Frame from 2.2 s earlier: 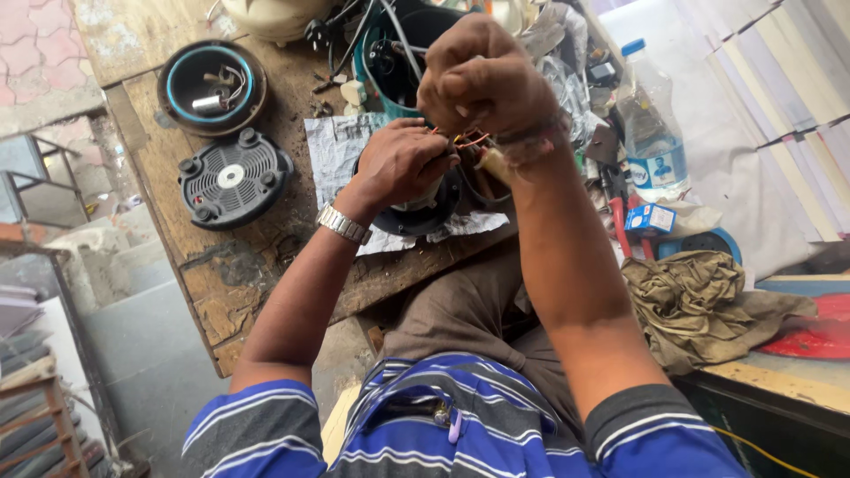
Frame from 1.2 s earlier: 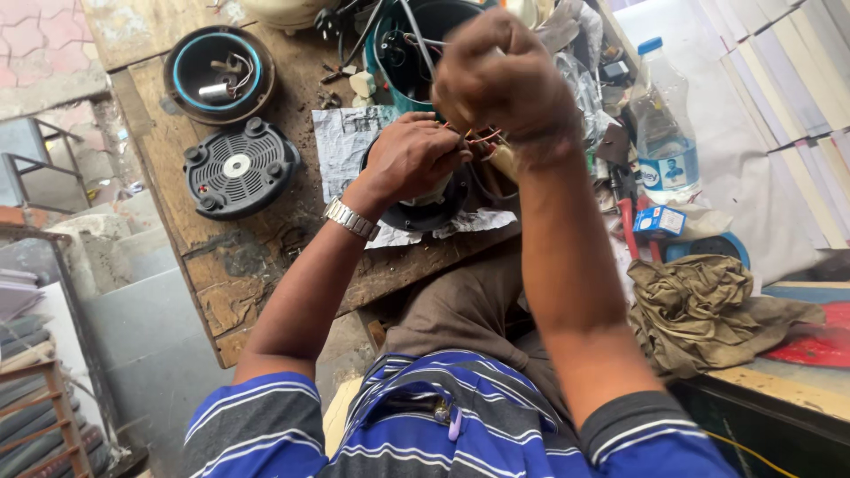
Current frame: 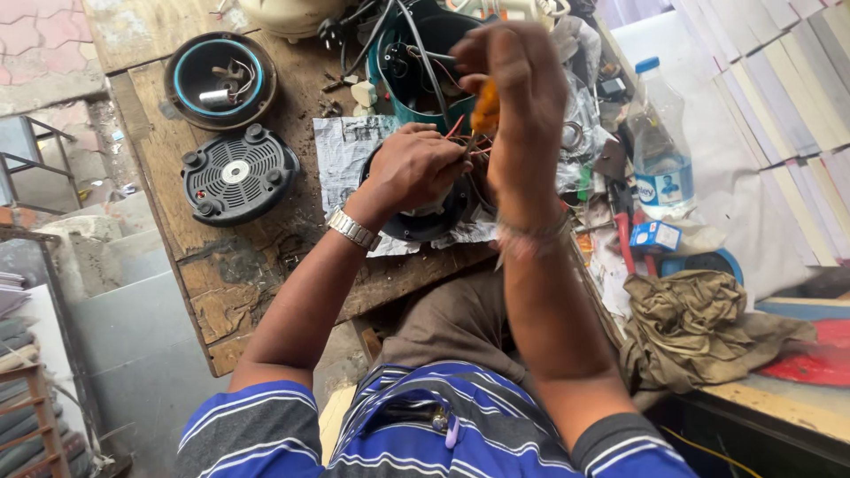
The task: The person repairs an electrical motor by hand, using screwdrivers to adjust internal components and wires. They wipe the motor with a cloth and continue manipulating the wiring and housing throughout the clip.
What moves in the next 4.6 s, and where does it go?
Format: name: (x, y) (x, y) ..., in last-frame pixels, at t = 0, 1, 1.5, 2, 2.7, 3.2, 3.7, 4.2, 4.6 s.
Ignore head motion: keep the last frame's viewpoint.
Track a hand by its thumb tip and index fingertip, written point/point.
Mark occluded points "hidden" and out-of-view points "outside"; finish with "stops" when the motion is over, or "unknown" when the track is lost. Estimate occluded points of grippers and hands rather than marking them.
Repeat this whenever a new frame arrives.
orange-handled screwdriver: (483, 112) (468, 136) (474, 131) (474, 134) (482, 115) (477, 129) (480, 134) (478, 124) (481, 138)
right hand: (494, 68)/(460, 83) (455, 91)/(448, 112) (470, 80)/(456, 108) (463, 92)/(446, 111) (450, 98)/(456, 79) (473, 74)/(468, 85) (487, 63)/(475, 95) (487, 53)/(469, 91) (493, 70)/(493, 108)

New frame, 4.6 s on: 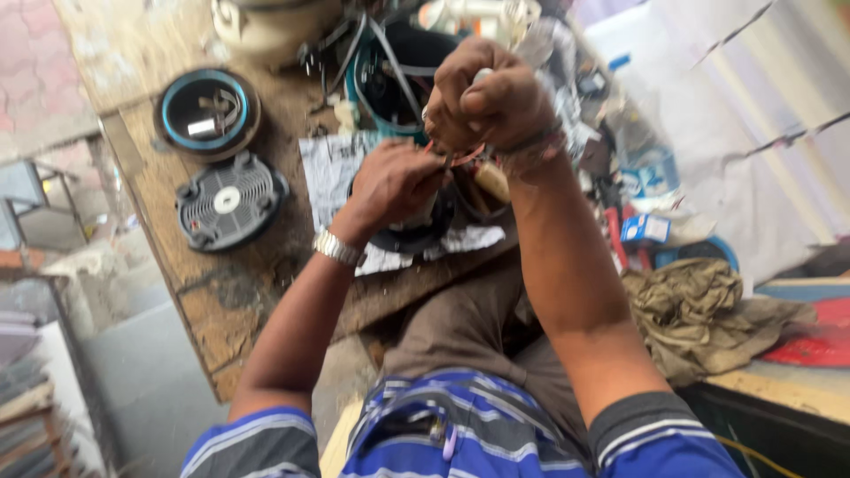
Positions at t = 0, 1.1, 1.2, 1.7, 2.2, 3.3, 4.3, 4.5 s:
orange-handled screwdriver: (458, 139) (451, 147) (453, 144) (450, 143) (446, 154) (457, 129) (445, 139) (451, 131)
right hand: (463, 70)/(469, 108) (449, 97)/(440, 124) (443, 95)/(429, 112) (430, 99)/(427, 122) (412, 108)/(418, 130) (472, 69)/(456, 63) (453, 93)/(471, 116) (489, 61)/(456, 78)

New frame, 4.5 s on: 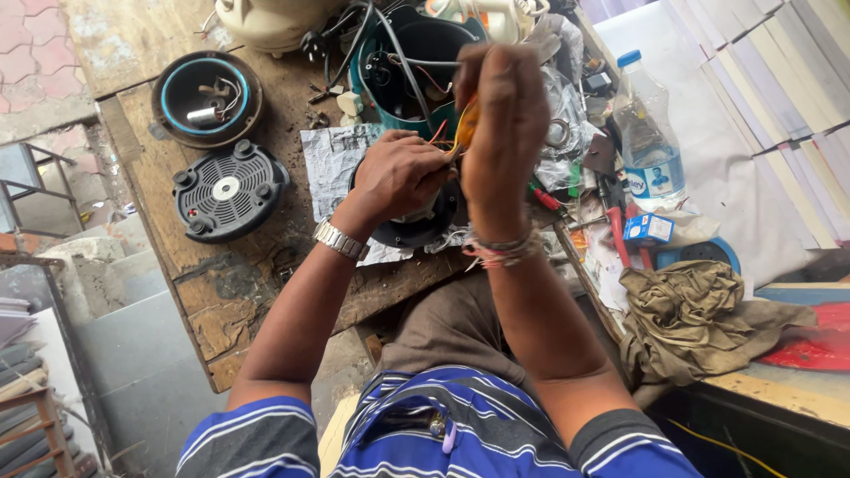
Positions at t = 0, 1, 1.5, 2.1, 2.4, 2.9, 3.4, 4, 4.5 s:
orange-handled screwdriver: (465, 129) (455, 132) (450, 134) (467, 120) (459, 132) (447, 149) (445, 148) (449, 140) (447, 141)
right hand: (508, 59)/(471, 76) (449, 72)/(431, 81) (429, 93)/(429, 84) (442, 100)/(450, 86) (466, 120)/(480, 151) (437, 90)/(440, 126) (446, 74)/(438, 96) (430, 67)/(425, 82) (443, 56)/(434, 76)

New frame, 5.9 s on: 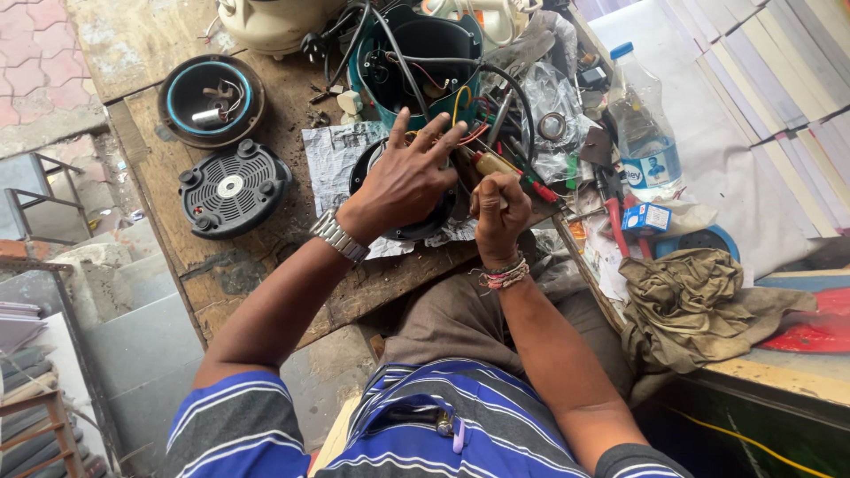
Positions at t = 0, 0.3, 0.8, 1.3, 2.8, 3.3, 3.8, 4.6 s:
orange-handled screwdriver: (483, 203) (479, 206) (472, 210) (484, 205) (478, 207) (509, 239) (430, 273) (365, 250)
electric motor with wires: (412, 179) (412, 178) (409, 177) (410, 173) (389, 178) stops
left hand: (439, 184)/(430, 186) (440, 172)/(435, 172) (443, 165)/(428, 165) (449, 170)/(437, 166) (285, 259)/(279, 252) (336, 256)/(329, 258) (339, 257)/(369, 261) (323, 249)/(354, 251)
right hand: (485, 182)/(481, 195) (472, 190)/(471, 199) (463, 197)/(466, 205) (486, 190)/(485, 196) (477, 178)/(481, 178) (522, 242)/(533, 230) (458, 297)/(454, 276) (365, 349)/(360, 294)

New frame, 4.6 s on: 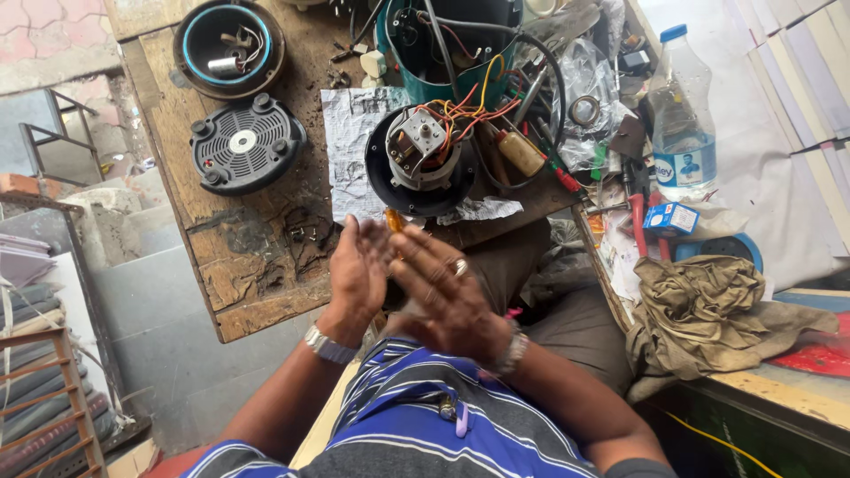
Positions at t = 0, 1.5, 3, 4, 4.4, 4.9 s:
orange-handled screwdriver: (394, 220) (415, 215) stops
electric motor with wires: (422, 146) (437, 143) (356, 113) (371, 141) (391, 175) (412, 173)
black bowl-shaped motor housing: (420, 162) (441, 172) (378, 114) (347, 76) stops
crumpled newspaper sheet: (364, 177) (364, 177) (364, 177) (449, 211) (461, 197) (461, 197)
left hand: (346, 216)/(375, 221) (455, 170)/(403, 87) (331, 112)/(262, 58) (327, 123)/(329, 105) (363, 157)/(363, 138) (398, 148)/(366, 157)
right hand: (388, 321)/(389, 265) (441, 222)/(453, 198) (392, 177)/(403, 155) (367, 217)/(371, 203) (453, 211)/(450, 187) (457, 219)/(462, 201)

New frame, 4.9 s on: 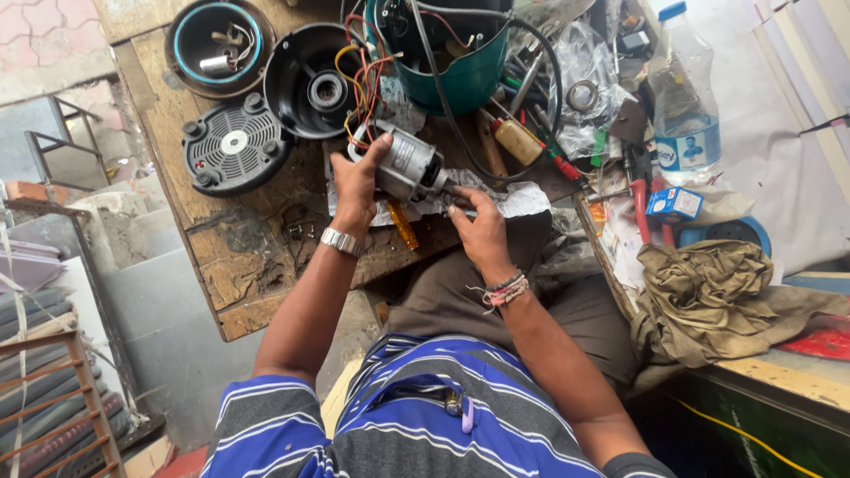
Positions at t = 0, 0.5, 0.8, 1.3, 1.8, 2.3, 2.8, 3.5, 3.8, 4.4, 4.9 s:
electric motor with wires: (402, 162) (403, 140) (400, 145) (390, 150) (396, 147) (388, 141) (385, 140) (385, 140) (387, 143) (377, 138) (374, 135)
long red and yellow screwdriver: (554, 157) (554, 157) (554, 157) (554, 157) (554, 157) (551, 153) (577, 186) (458, 240) (466, 240) (441, 233) (429, 226)
left hand: (386, 137)/(356, 147) (406, 159)/(348, 118) (423, 161)/(354, 119) (402, 182)/(346, 126) (404, 184)/(354, 127) (398, 172)/(338, 131) (398, 173)/(337, 132) (396, 172)/(336, 132) (397, 172)/(338, 133) (392, 168)/(332, 135) (383, 162)/(326, 132)
right hand: (452, 207)/(457, 188) (457, 185)/(463, 174) (453, 175)/(458, 165) (438, 187)/(440, 185) (447, 188)/(450, 185) (550, 175)/(558, 153) (588, 215)/(602, 200) (471, 272)/(471, 254) (478, 275)/(479, 258) (444, 265)/(440, 239) (439, 246)/(425, 232)

